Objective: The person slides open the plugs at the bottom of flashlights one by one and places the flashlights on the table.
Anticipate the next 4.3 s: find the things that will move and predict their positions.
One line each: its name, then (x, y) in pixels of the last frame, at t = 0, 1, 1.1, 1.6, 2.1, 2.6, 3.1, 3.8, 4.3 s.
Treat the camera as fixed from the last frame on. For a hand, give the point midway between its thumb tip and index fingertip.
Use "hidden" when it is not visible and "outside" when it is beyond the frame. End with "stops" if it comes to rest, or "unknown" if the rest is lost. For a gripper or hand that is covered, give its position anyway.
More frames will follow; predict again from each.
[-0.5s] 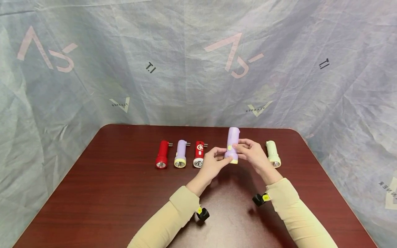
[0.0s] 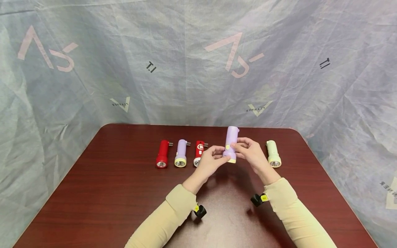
lavender flashlight with yellow rim: (231, 144) (227, 147) (227, 147) (225, 147) (224, 150) (224, 151) (223, 153) stops
left hand: (229, 153) (225, 149) (225, 149) (223, 149) (222, 151) (222, 152) (220, 147) stops
right hand: (234, 142) (229, 145) (228, 146) (228, 144) (228, 143) (227, 144) stops

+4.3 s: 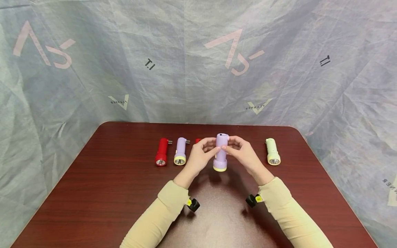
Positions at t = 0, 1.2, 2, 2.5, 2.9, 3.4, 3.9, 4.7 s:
right hand: (224, 144) (224, 145) (222, 148) (222, 149) (221, 149) stops

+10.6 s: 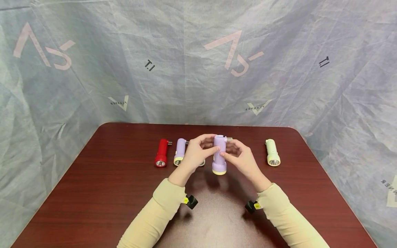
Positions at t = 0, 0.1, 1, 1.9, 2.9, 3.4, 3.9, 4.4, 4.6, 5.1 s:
lavender flashlight with yellow rim: (220, 154) (220, 154) (222, 150) (222, 150) (221, 144) (222, 144) stops
left hand: (219, 142) (219, 141) (220, 146) (220, 146) (219, 140) (220, 140) (221, 145) (223, 149) stops
right hand: (223, 149) (223, 148) (226, 144) (226, 144) (225, 147) (226, 147) stops

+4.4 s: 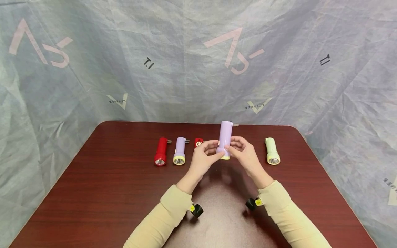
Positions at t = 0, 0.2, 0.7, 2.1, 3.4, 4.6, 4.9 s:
lavender flashlight with yellow rim: (225, 140) (225, 139) (224, 141) (222, 142) (219, 150) stops
left hand: (223, 147) (223, 148) (223, 149) (222, 148) (220, 153) (221, 155) (223, 156)
right hand: (228, 143) (229, 142) (228, 144) (228, 148) (226, 154) stops

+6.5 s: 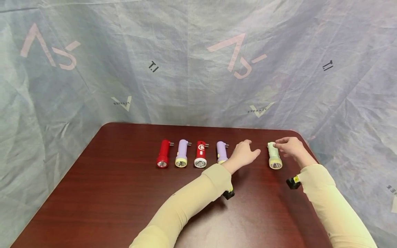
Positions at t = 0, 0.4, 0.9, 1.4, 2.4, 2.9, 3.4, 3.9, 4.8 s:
pale green flashlight: (274, 155) (274, 155) (273, 155) (271, 157) (265, 154) (262, 149) (259, 146) (254, 145) (253, 145)
left hand: (256, 146) (259, 152) (264, 160) (264, 160) (264, 159) (261, 156) (258, 154) (253, 152) (250, 154)
right hand: (275, 144) (279, 147) (276, 150) (275, 153) (267, 149) (266, 144) (263, 140) (260, 138) (257, 139)

